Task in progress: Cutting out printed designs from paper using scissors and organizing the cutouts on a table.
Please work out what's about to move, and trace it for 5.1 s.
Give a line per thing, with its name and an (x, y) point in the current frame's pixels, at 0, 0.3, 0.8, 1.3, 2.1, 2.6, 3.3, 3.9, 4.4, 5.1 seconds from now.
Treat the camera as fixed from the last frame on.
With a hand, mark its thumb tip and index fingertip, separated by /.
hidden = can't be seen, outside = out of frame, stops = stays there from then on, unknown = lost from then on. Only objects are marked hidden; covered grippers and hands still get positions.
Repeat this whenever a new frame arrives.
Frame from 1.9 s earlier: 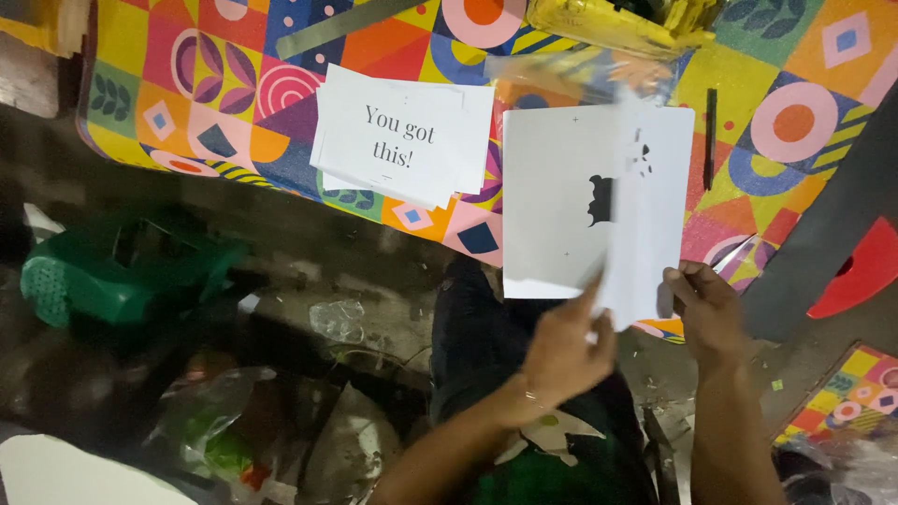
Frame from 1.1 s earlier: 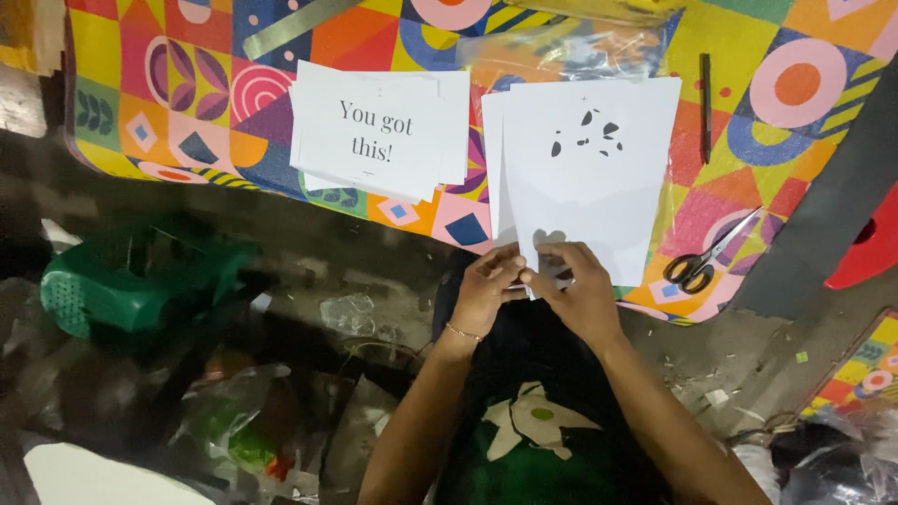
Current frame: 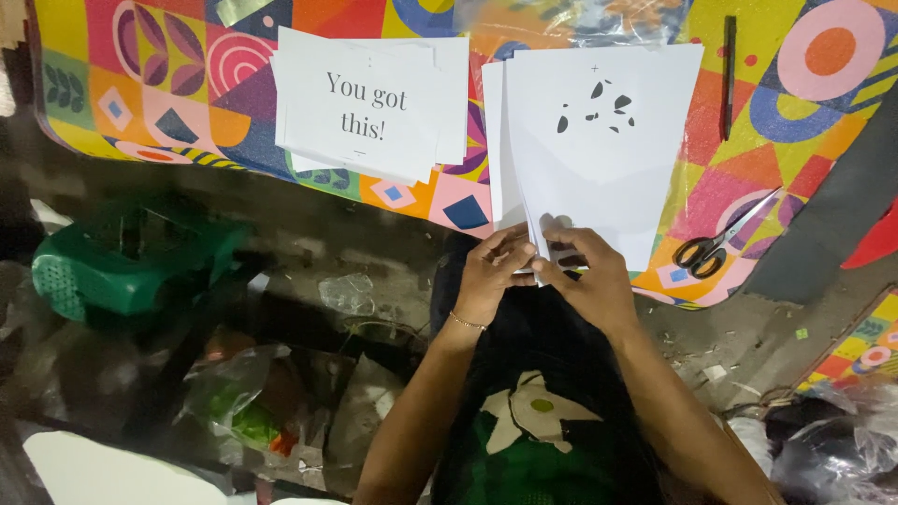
white sheet with black spots: (598, 157) (598, 155) (600, 154) (602, 153) (629, 153) (619, 155) (644, 153) (649, 158) (653, 160) (610, 168)
left hand: (535, 246)/(527, 227) (536, 245)/(525, 226) (537, 247)/(528, 226) (535, 246)/(526, 228) (518, 236)/(510, 221) (536, 241)/(518, 222) (506, 236)/(503, 235) (515, 245)/(498, 234) (526, 225)/(517, 202) (546, 233)/(541, 233)
right hand: (536, 259)/(553, 234) (535, 259)/(554, 234) (538, 259)/(555, 235) (535, 259)/(554, 234) (652, 242)/(646, 240) (591, 251)/(583, 229) (656, 244)/(657, 239) (664, 258)/(668, 249) (665, 251)/(664, 249) (564, 254)/(568, 240)

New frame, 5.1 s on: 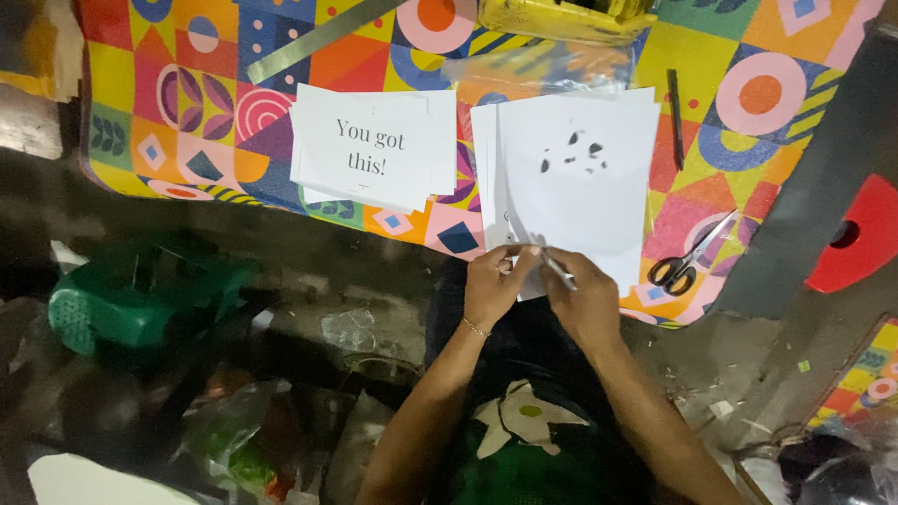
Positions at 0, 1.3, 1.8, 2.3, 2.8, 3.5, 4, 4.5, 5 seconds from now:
right hand: (545, 267)/(547, 254) (522, 233)/(536, 230) (535, 234)/(539, 236) (537, 230)/(538, 235) (535, 239)/(537, 229) (540, 240)/(538, 225) stops

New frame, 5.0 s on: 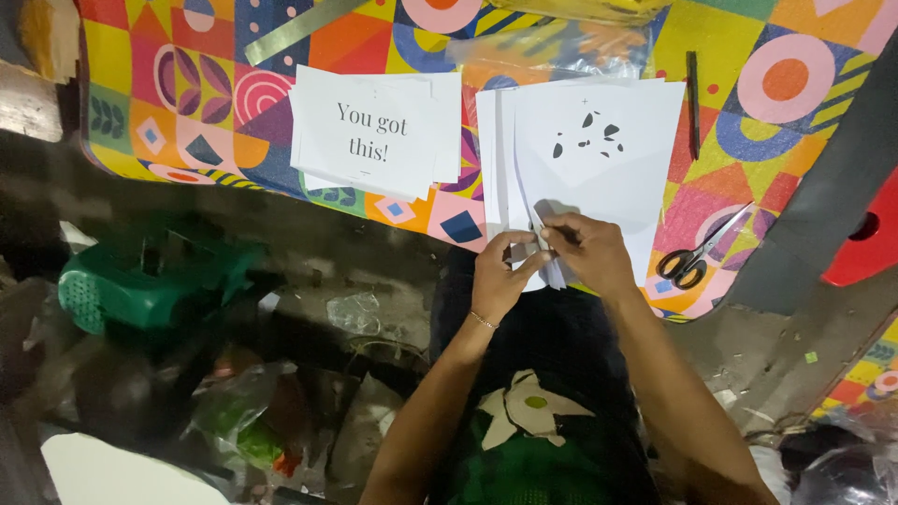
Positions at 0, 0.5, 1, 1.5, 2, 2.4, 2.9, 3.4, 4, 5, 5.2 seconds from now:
white sheet with black spots: (592, 182) (592, 182) (595, 181) (598, 183) (650, 184) (750, 180) (635, 182) (616, 183) (621, 178) (613, 181) (608, 183)
left hand: (548, 252)/(529, 237) (546, 249)/(530, 237) (531, 243)/(529, 237) stops
right hand: (550, 231)/(545, 223) (544, 233)/(546, 221) (551, 246)/(548, 240) (553, 258)/(554, 252) (684, 273)/(681, 260) (776, 293)/(770, 286) (623, 275)/(622, 264) (577, 254)/(583, 255) (604, 246)/(612, 254) (575, 251)/(593, 254) (560, 250)/(577, 253)

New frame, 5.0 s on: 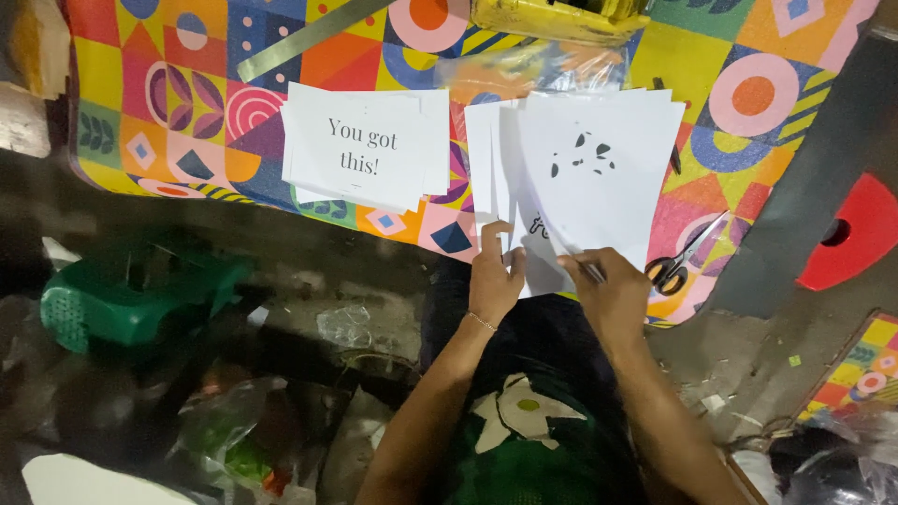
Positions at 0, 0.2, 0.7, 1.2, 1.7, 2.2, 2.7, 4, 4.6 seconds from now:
stack of printed design sheets: (567, 194) (570, 193) (570, 193) (580, 197) (578, 197) (576, 196) (564, 198) (544, 201) (547, 196)
white sheet with black spots: (595, 189) (591, 191) (607, 188) (731, 160) (641, 230) (641, 230) (641, 230) (619, 214) (699, 200)
left hand: (516, 252)/(509, 232) (514, 250)/(520, 234) (525, 242)/(526, 245) (529, 246)/(526, 248) (518, 257)/(531, 240) (527, 248)/(507, 212) (516, 247)/(505, 233) (505, 237)/(502, 251) (500, 237)/(493, 255)
right hand: (561, 257)/(578, 260) (547, 256)/(563, 259) (590, 255)/(591, 255) (745, 260)/(730, 254) (543, 265)/(552, 248) (535, 276)/(550, 245) (712, 276)/(717, 279) (630, 290)/(622, 269) (633, 270)/(618, 251)

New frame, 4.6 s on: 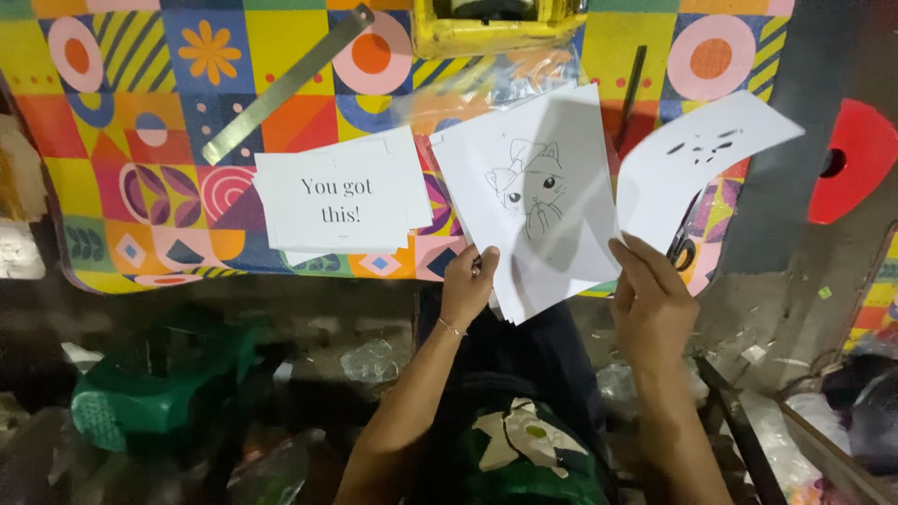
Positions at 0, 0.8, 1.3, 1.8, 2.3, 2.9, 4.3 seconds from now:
white sheet with black spots: (681, 175) (616, 168) (621, 168) (619, 169) (613, 175) (581, 207) (670, 156)
right hand: (632, 261)/(613, 245) (594, 265)/(573, 252) (602, 261)/(582, 244) (594, 259)/(573, 242) (584, 267)/(561, 251) (501, 286)/(521, 268) (642, 260)/(649, 264)

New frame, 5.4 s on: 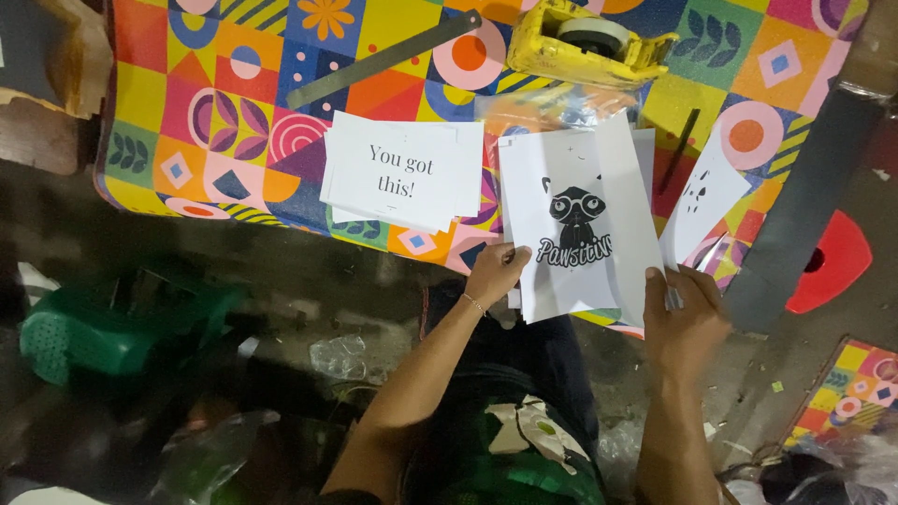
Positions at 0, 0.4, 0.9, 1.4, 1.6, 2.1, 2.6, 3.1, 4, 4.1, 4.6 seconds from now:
white sheet with black spots: (704, 203) (718, 210) (733, 215) (695, 201) (684, 200) (667, 204) (629, 225) (631, 227) (620, 223) (634, 219) (675, 206)
right hand: (657, 267)/(663, 270) (666, 268)/(671, 271) (663, 268)/(670, 268) (647, 264)/(651, 266) (638, 263)/(644, 264) (619, 262)/(624, 263) (569, 266)/(575, 265) (579, 264)/(580, 263) (581, 272)/(587, 270) (609, 271)/(608, 269) (637, 271)/(630, 260)

